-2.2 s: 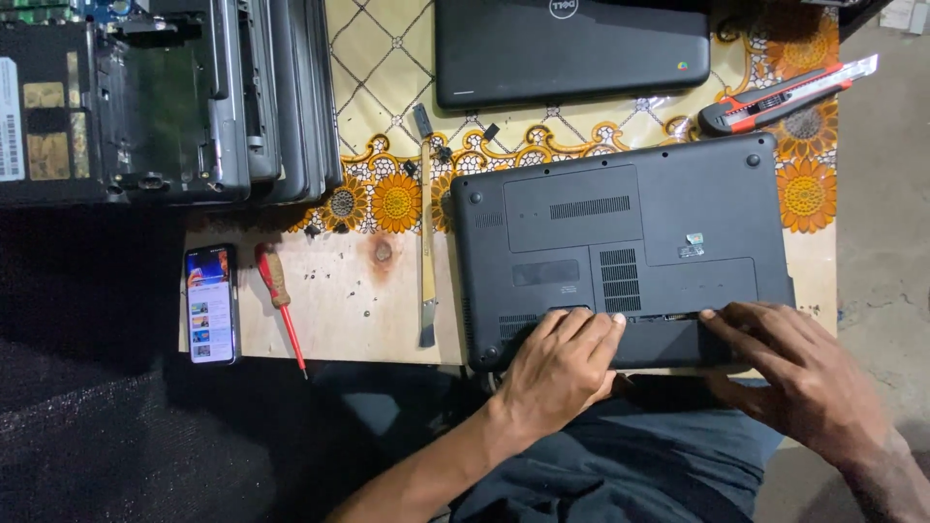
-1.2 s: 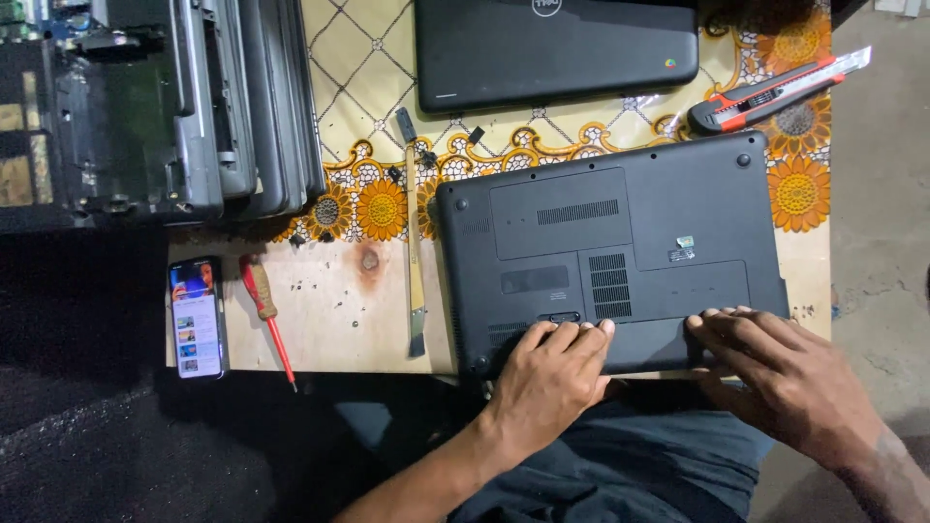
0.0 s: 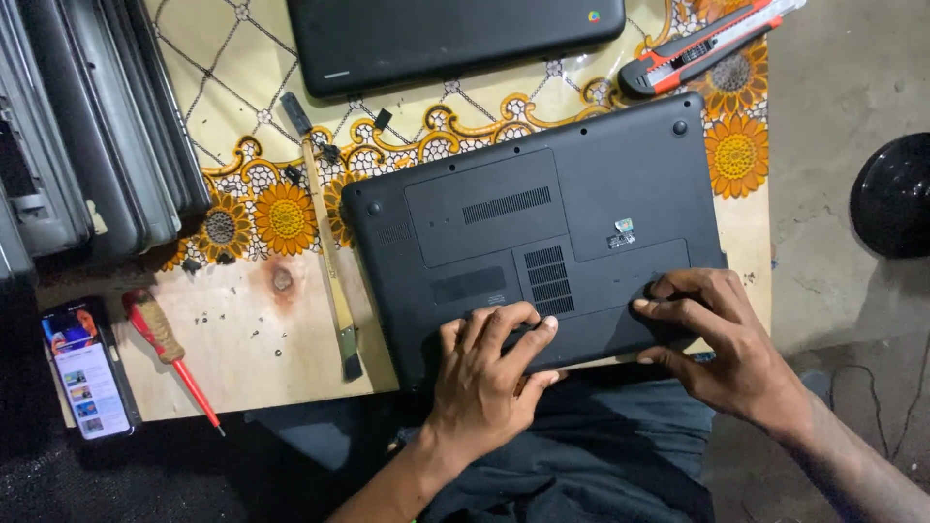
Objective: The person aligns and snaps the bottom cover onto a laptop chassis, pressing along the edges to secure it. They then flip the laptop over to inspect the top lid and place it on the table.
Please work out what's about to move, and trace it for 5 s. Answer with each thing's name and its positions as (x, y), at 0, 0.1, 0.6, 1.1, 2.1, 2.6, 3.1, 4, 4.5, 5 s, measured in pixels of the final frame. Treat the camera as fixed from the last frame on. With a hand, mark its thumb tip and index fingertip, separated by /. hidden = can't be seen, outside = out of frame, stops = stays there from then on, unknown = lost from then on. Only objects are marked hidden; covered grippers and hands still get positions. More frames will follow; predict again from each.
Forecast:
left hand: (553, 377)/(551, 326) (557, 375)/(553, 326) (550, 371)/(550, 324) (566, 372)/(551, 324) (525, 381)/(515, 341) (521, 381)/(505, 348) (496, 382)/(484, 352) (494, 380)/(483, 351) (506, 385)/(483, 337) (503, 383)/(484, 339)
right hand: (641, 354)/(641, 304) (641, 357)/(641, 303) (647, 351)/(630, 314) (633, 358)/(635, 311) (739, 318)/(763, 282) (702, 331)/(719, 280) (699, 341)/(709, 295) (697, 341)/(706, 299) (669, 353)/(698, 297) (671, 352)/(697, 296)

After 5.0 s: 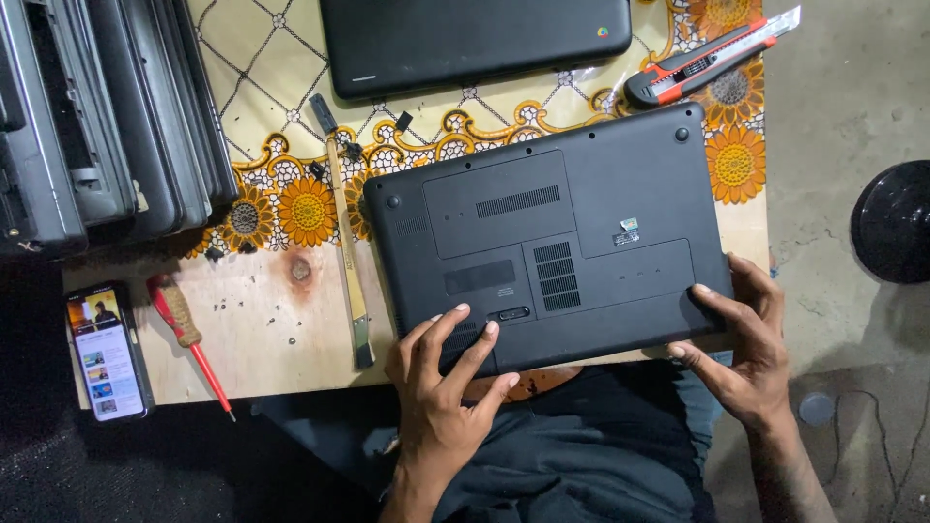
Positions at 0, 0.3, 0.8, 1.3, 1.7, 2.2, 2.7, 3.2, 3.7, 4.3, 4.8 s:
dark gray laptop with vented underside: (548, 243) (548, 242) (549, 241) (550, 241) (548, 246) (562, 251) (570, 270) (561, 278) (556, 278) stops
long black laptop battery: (599, 327) (598, 326) (599, 326) (600, 325) (597, 330) (600, 345) (600, 363) (596, 357) stops
left hand: (513, 373)/(496, 328) (512, 372)/(496, 329) (515, 376)/(495, 325) (513, 372)/(482, 318) (508, 370)/(409, 306) (496, 380)/(404, 312) (458, 402)/(350, 322) (542, 429)/(544, 378) (536, 365)/(525, 321) (538, 363)/(513, 320) (541, 363)/(501, 321)
right hand: (675, 348)/(700, 293) (673, 350)/(700, 296) (674, 349)/(699, 296) (676, 349)/(701, 293) (656, 325)/(741, 242) (689, 319)/(724, 264) (690, 344)/(733, 283) (687, 352)/(709, 293) (677, 350)/(707, 295) (719, 237)/(751, 199) (519, 55)/(627, 1)

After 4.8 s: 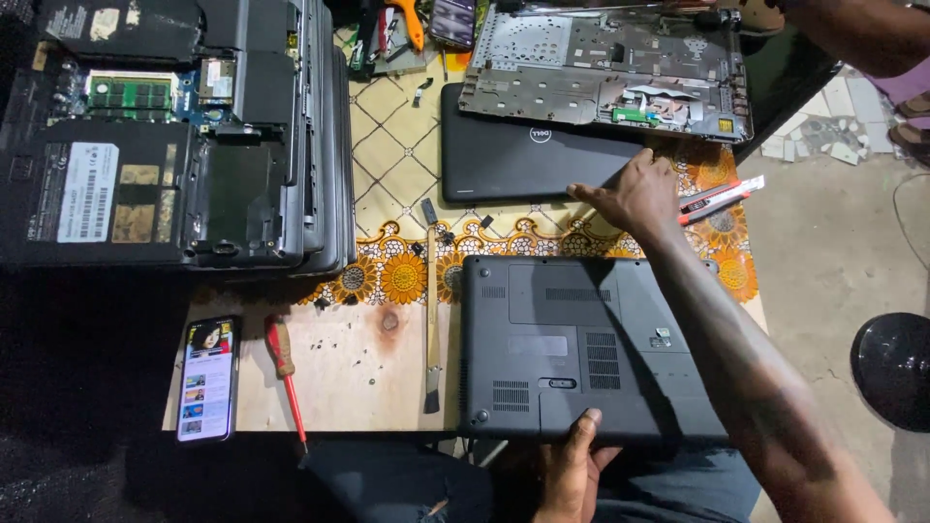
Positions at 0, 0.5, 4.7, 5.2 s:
right hand: (571, 187)/(642, 163) (572, 186)/(649, 155) (374, 180)/(397, 159) (377, 190)/(403, 168)

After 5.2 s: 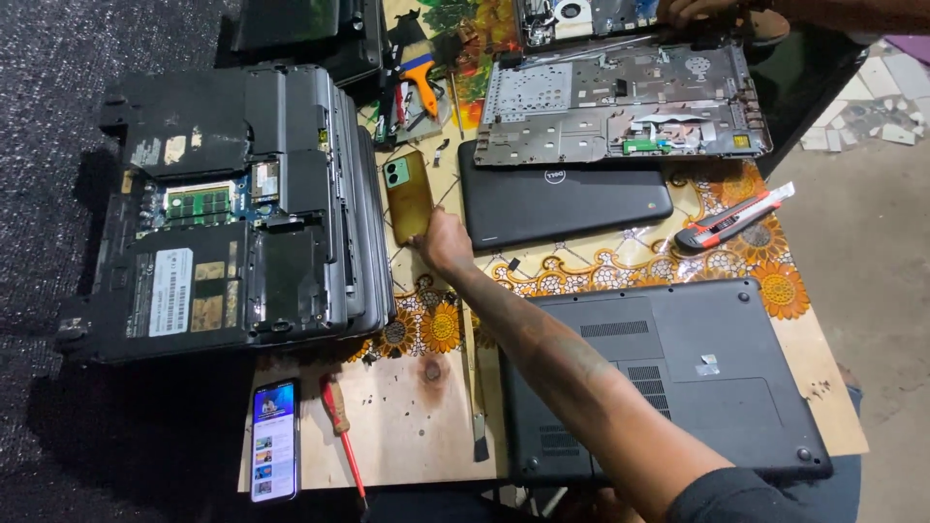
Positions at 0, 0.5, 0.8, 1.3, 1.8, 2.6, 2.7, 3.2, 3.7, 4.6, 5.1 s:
dark gray laptop with vented underside: hidden (653, 381) (636, 383) (639, 386) (634, 385) (640, 381) (640, 381) (655, 425) (514, 386) (513, 377) (508, 379)
long black laptop battery: hidden (671, 447) (671, 448) (678, 453) (675, 451) (674, 447) (674, 446) (692, 454) hidden hidden hidden
black Dell Chromebook: (562, 189) (562, 189) (562, 189) (564, 191) (555, 197) (560, 222) (564, 234) (645, 302) (670, 369) (660, 379) (658, 379)
right hand: (409, 244)/(432, 220) (462, 225)/(472, 248) (601, 194)/(666, 191) (585, 212)/(672, 181) (614, 201)/(638, 215) (628, 242)/(651, 247) (638, 254)/(655, 256) (757, 339)/(738, 301) (795, 410)/(780, 355) (760, 427)/(814, 408) (785, 422)/(755, 406)

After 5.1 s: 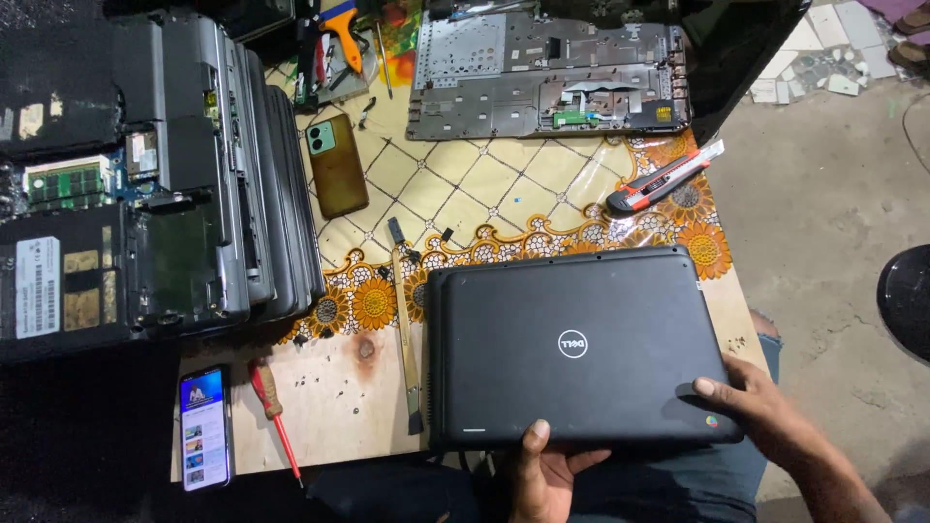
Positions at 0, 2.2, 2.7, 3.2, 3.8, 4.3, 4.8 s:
dark gray laptop with vented underside: (439, 356) hidden (665, 163) (473, 203) (512, 203) (464, 216) (408, 230)
black Dell Chromebook: (584, 347) hidden (815, 298) (612, 257) (659, 255) (605, 249) (540, 216)
orange and black utility knife: (663, 180) (626, 195) (543, 328) (448, 375) stops
left hand: (540, 424)/(539, 386) (615, 222)/(615, 188) (529, 379)/(510, 349) (462, 428)/(434, 416) (451, 243)/(444, 217) (400, 238)/(400, 231) (385, 271)/(381, 248)

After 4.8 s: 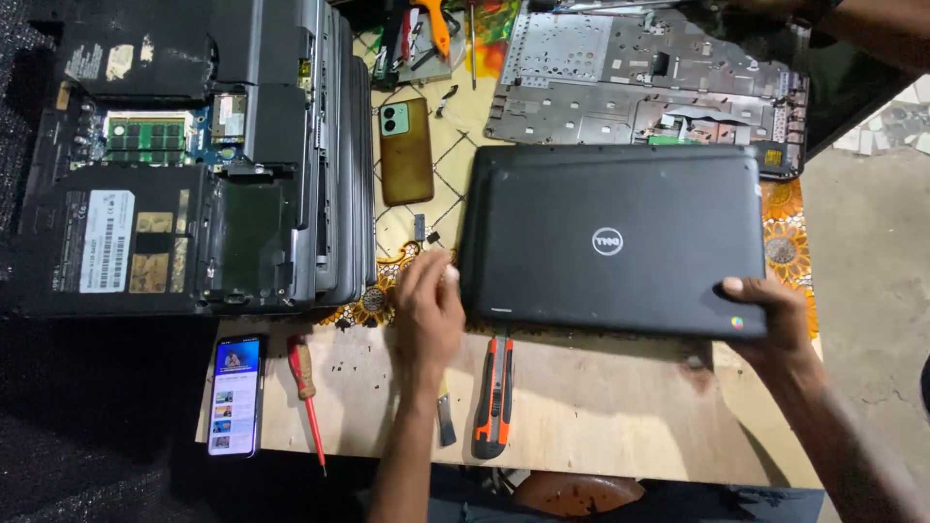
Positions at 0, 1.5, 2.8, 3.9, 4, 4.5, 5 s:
dark gray laptop with vented underside: (472, 232) (455, 230) (459, 233) (445, 230) stops
black Dell Chromebook: (616, 244) (584, 237) (585, 244) (573, 232) stops
gray metal laptop palmrest frame: (648, 87) (648, 87) (648, 87) (648, 87) (648, 87) (655, 91) (676, 85)
left hand: (449, 276)/(447, 250) (504, 320)/(447, 266) (497, 317)/(442, 266) (523, 322)/(442, 275) (531, 325)/(441, 271) (536, 320)/(448, 269) (536, 320)/(448, 269)
right hand: (731, 291)/(712, 273) (676, 269)/(707, 236) (670, 284)/(702, 249) (667, 254)/(691, 221) (687, 233)/(699, 213) (782, 153)/(795, 151) (720, 182)/(730, 170)

